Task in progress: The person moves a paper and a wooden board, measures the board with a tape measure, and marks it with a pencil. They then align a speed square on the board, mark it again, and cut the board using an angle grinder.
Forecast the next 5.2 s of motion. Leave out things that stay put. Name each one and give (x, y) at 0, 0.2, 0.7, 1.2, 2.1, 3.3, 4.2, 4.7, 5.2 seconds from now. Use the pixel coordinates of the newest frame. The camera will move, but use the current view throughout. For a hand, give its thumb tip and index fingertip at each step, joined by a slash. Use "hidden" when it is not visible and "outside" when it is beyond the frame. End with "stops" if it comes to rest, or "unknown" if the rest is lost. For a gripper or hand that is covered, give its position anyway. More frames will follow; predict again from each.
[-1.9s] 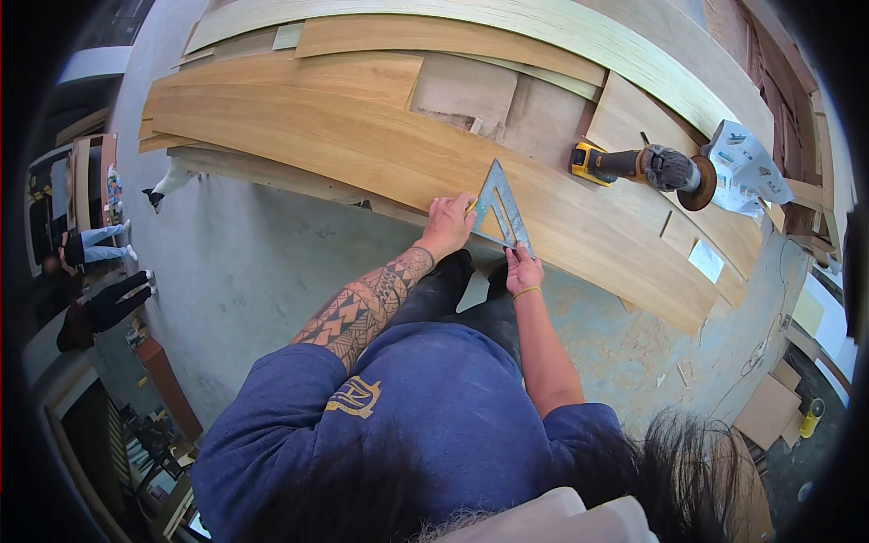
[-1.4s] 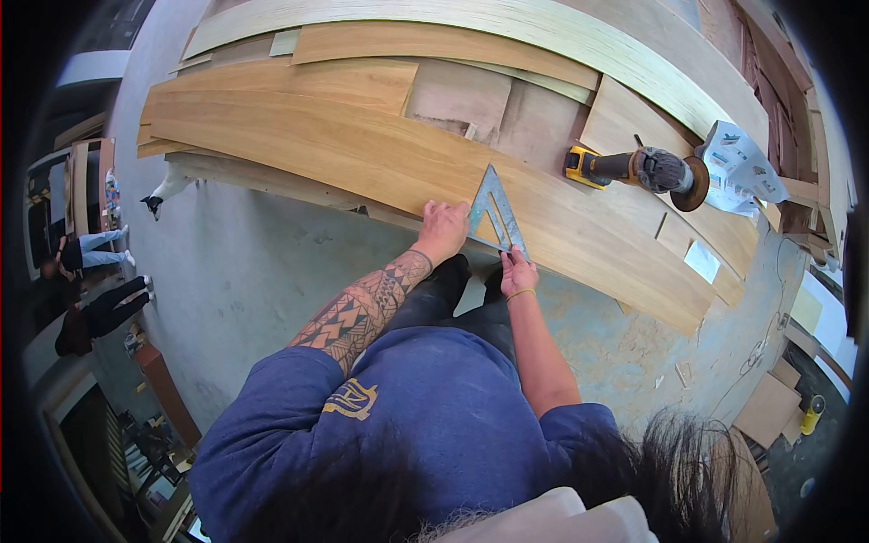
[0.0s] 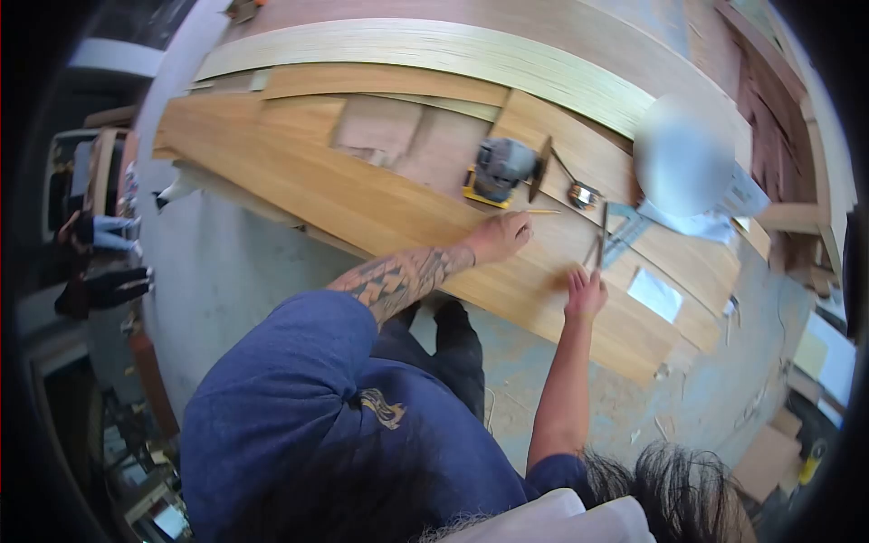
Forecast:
yellow cordless angle grinder: (502, 170) (502, 170) (466, 162) (271, 203) (341, 196) stops
long light-brown wooden board: (414, 224) (414, 224) (392, 209) (379, 190) (372, 195) hidden (374, 195) (376, 194) hidden
left hand: (526, 231)/(521, 223) (496, 205)/(474, 178) (481, 192)/(471, 156) (290, 213)/(274, 191) (348, 202)/(346, 186) (355, 202)/(350, 184) stops
right hand: (597, 269)/(590, 268) (536, 306)/(532, 312) (517, 294)/(509, 286) (515, 271)/(511, 276) (440, 265)/(461, 214) unknown

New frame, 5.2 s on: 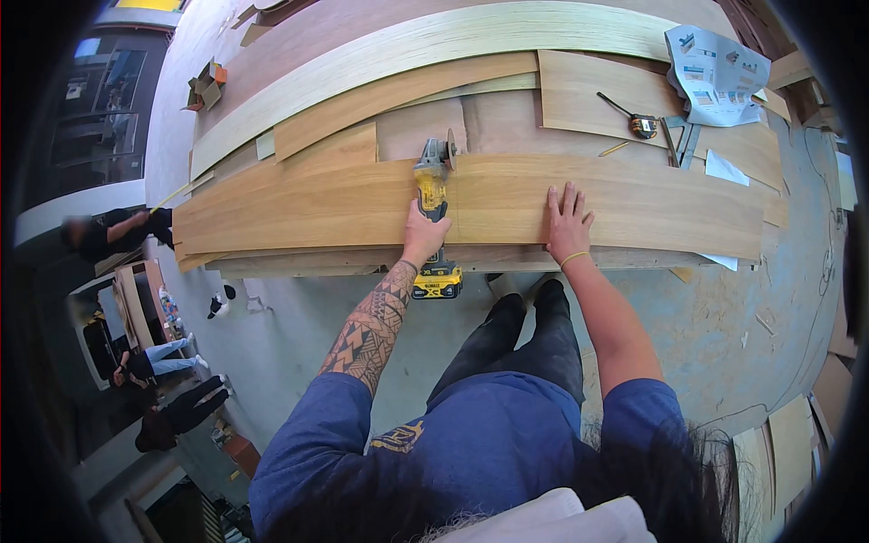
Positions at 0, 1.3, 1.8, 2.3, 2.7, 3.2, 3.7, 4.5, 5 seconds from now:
yellow cordless angle grinder: (433, 213) (433, 216) (433, 220) (433, 221) (433, 224) (434, 228) (434, 230) (434, 235) (434, 238)
left hand: (447, 215)/(430, 201) (446, 220)/(433, 209) (447, 224)/(434, 212) (447, 225)/(435, 214) (446, 228)/(434, 216) (447, 231)/(435, 219) (445, 234)/(434, 222) (446, 240)/(431, 228) (446, 244)/(432, 232)

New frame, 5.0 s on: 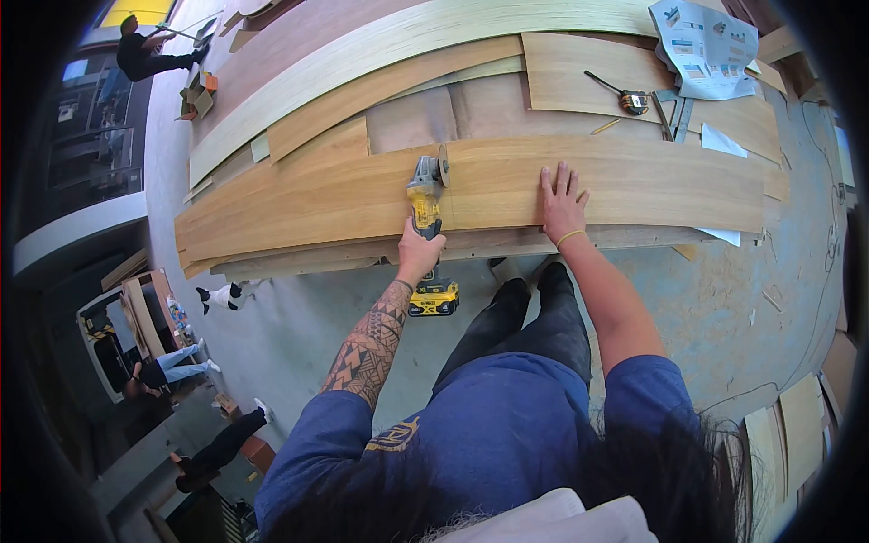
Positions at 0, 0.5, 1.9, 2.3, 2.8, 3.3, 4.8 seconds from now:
yellow cordless angle grinder: (428, 228) (428, 230) (428, 241) (429, 243) (428, 244) (429, 249) (431, 262)
left hand: (441, 233)/(427, 222) (441, 236)/(426, 224) (441, 246)/(427, 234) (441, 246)/(426, 235) (441, 250)/(427, 238) (442, 254)/(426, 241) (439, 264)/(424, 252)

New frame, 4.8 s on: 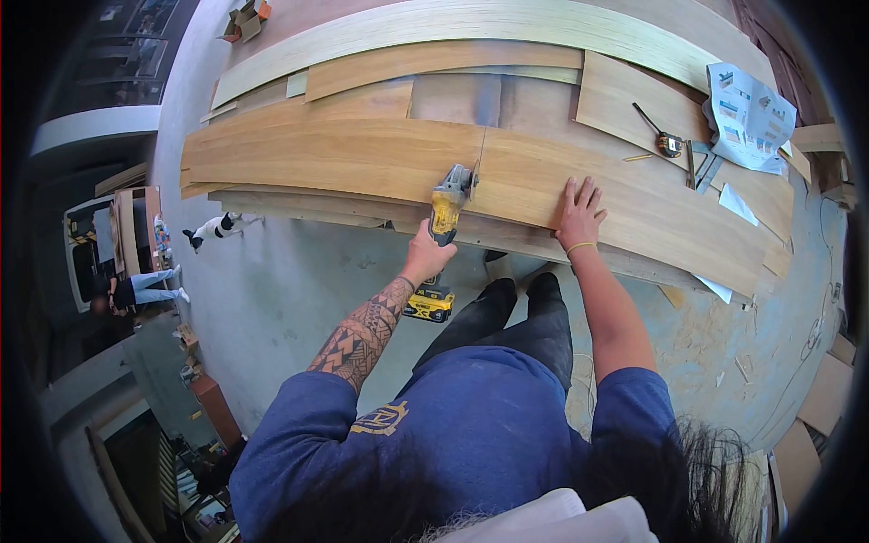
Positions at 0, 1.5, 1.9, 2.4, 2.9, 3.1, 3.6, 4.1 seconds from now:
yellow cordless angle grinder: (441, 236) (439, 245) (439, 246) (438, 249) (439, 249) (438, 250) (438, 253) (426, 257)
left hand: (449, 241)/(437, 225) (450, 253)/(437, 238) (449, 254)/(438, 240) (449, 259)/(437, 242) (450, 259)/(438, 243) (449, 260)/(437, 244) (448, 264)/(435, 248) (435, 269)/(425, 251)

